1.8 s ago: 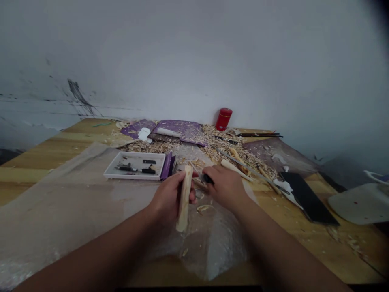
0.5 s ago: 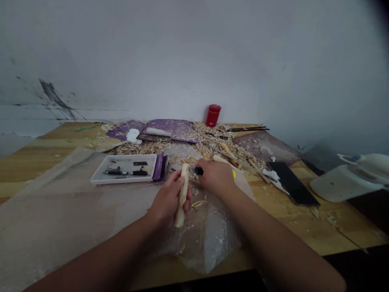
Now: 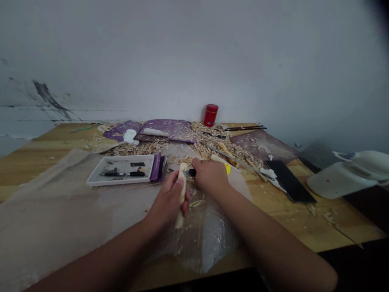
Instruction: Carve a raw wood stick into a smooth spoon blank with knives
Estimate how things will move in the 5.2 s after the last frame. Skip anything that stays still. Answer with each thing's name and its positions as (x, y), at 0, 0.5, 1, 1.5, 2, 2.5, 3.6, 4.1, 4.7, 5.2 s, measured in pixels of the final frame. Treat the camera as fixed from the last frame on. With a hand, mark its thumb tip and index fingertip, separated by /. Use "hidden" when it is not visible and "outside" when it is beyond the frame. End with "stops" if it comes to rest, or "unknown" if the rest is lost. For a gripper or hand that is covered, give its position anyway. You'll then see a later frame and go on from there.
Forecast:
pale wood stick: (181, 195) (199, 230) (183, 199) (183, 205) (181, 199) (178, 191) (159, 166) (166, 175) (175, 187) (180, 194)
yellow utility knife: (204, 171) (232, 157) (211, 171) (222, 160) (206, 175) (226, 162) (234, 193) stops
left hand: (184, 179)/(189, 176) (198, 193)/(201, 190) (188, 180)/(193, 181) (194, 188)/(198, 189) (187, 180)/(188, 189) (185, 174)/(187, 176) (168, 167)/(166, 166) unknown
right hand: (197, 169)/(195, 167) (220, 154)/(219, 156) (196, 171)/(199, 168) (212, 158)/(212, 156) (195, 175)/(195, 171) (213, 158)/(216, 158) unknown

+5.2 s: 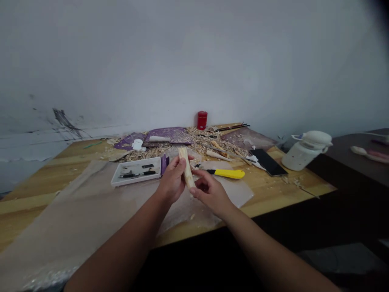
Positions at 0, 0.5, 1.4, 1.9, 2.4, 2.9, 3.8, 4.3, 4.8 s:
pale wood stick: (187, 170) (199, 180) (182, 236) (178, 217) (168, 210) (173, 206) (191, 200) stops
left hand: (184, 159)/(190, 158) (199, 168)/(200, 165) (178, 215)/(180, 210) (175, 202)/(179, 196) (167, 193)/(172, 191) (169, 194)/(170, 190) (167, 212)/(170, 201) (173, 211)/(175, 202) (171, 214)/(170, 202)
right hand: (191, 190)/(192, 173) (200, 210)/(199, 202) (196, 208)/(199, 199) (206, 217)/(204, 210) (194, 221)/(187, 220) (205, 190)/(202, 185) (204, 203)/(204, 190) (207, 205)/(207, 193) (209, 207)/(213, 186)

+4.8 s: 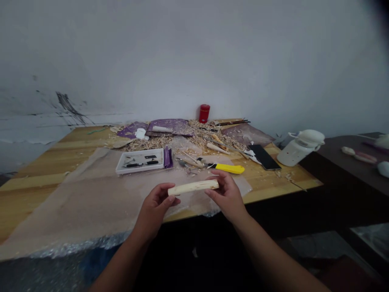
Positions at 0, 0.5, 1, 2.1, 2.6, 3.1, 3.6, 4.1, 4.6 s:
pale wood stick: (193, 187) (192, 191) (190, 184) (179, 171) (185, 175) (184, 172) (181, 173) (176, 169) (176, 169)
yellow utility knife: (226, 168) (226, 168) (226, 168) (226, 168) (226, 168) (226, 168) (221, 168) (192, 146) (193, 154)
left hand: (174, 196)/(172, 186) (172, 202)/(168, 194) (183, 194)/(185, 180) (187, 161)/(190, 158) (193, 172)/(191, 165) (190, 167)/(189, 163) (189, 168)/(188, 165) (183, 160)/(183, 158) (183, 162)/(182, 158)
right hand: (208, 191)/(213, 174) (209, 194)/(210, 180) (204, 173)/(199, 159) (191, 157)/(185, 153) (188, 161)/(188, 164) (191, 156)/(190, 156) (223, 173)/(221, 167) (192, 151)/(188, 146) (187, 157)/(186, 155)

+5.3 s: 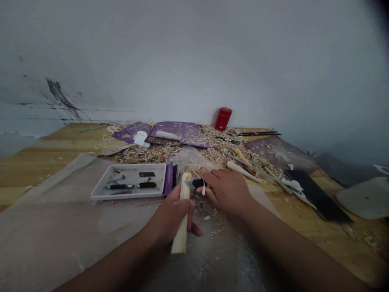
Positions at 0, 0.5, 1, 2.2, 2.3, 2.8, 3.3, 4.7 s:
pale wood stick: (182, 213) (184, 215) (187, 218) (187, 217) (187, 217) (188, 226) (187, 221) (186, 226)
yellow utility knife: (213, 184) (219, 180) (214, 189) (214, 188) (214, 189) (229, 170) (216, 187) (216, 189)
left hand: (194, 205)/(196, 193) (195, 206)/(194, 195) (198, 207)/(197, 191) (198, 206)/(197, 192) (198, 204)/(197, 191) (200, 213)/(200, 201) (202, 209)/(200, 197) (200, 214)/(202, 198)
right hand: (199, 190)/(203, 182) (206, 183)/(209, 180) (199, 193)/(205, 188) (200, 193)/(207, 187) (198, 195)/(205, 189) (216, 166)/(221, 169) (200, 192)/(207, 186) (201, 196)/(207, 190)

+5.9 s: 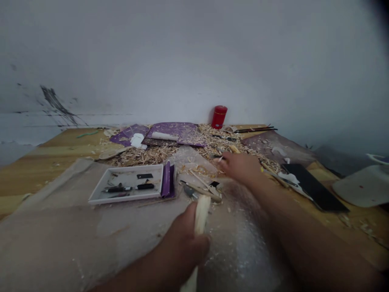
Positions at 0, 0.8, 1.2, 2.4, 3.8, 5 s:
pale wood stick: (196, 246) (182, 222) (182, 227) (181, 226) (182, 229) (175, 229)
yellow utility knife: (236, 164) (213, 183) (235, 162) (210, 189) (224, 169) (228, 164)
left hand: (200, 227)/(203, 205) (193, 212)/(196, 194) (195, 216)/(196, 199) (196, 211)/(199, 203) (197, 213)/(194, 205) (199, 221)/(194, 213)
right hand: (214, 162)/(222, 166) (198, 187)/(205, 183) (215, 161)/(220, 164) (195, 195)/(201, 189) (205, 171)/(211, 171) (212, 163)/(216, 167)

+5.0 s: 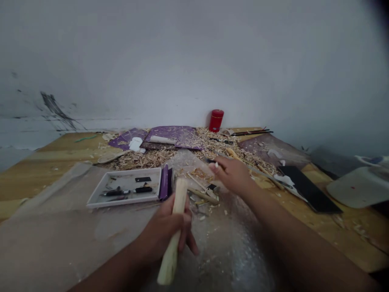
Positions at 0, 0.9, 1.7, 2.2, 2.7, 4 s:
pale wood stick: (174, 231) (174, 219) (177, 229) (180, 224) (180, 223) (185, 234)
yellow utility knife: (226, 167) (220, 174) (232, 162) (209, 188) (211, 184) (224, 171)
left hand: (197, 223)/(192, 215) (189, 213)/(188, 206) (197, 221)/(193, 211) (195, 214)/(193, 202) (192, 215)/(192, 201) (195, 219)/(196, 209)
right hand: (210, 166)/(214, 170) (207, 170)/(212, 173) (216, 158)/(221, 162) (195, 192)/(202, 186) (196, 187)/(202, 182) (206, 173)/(213, 173)

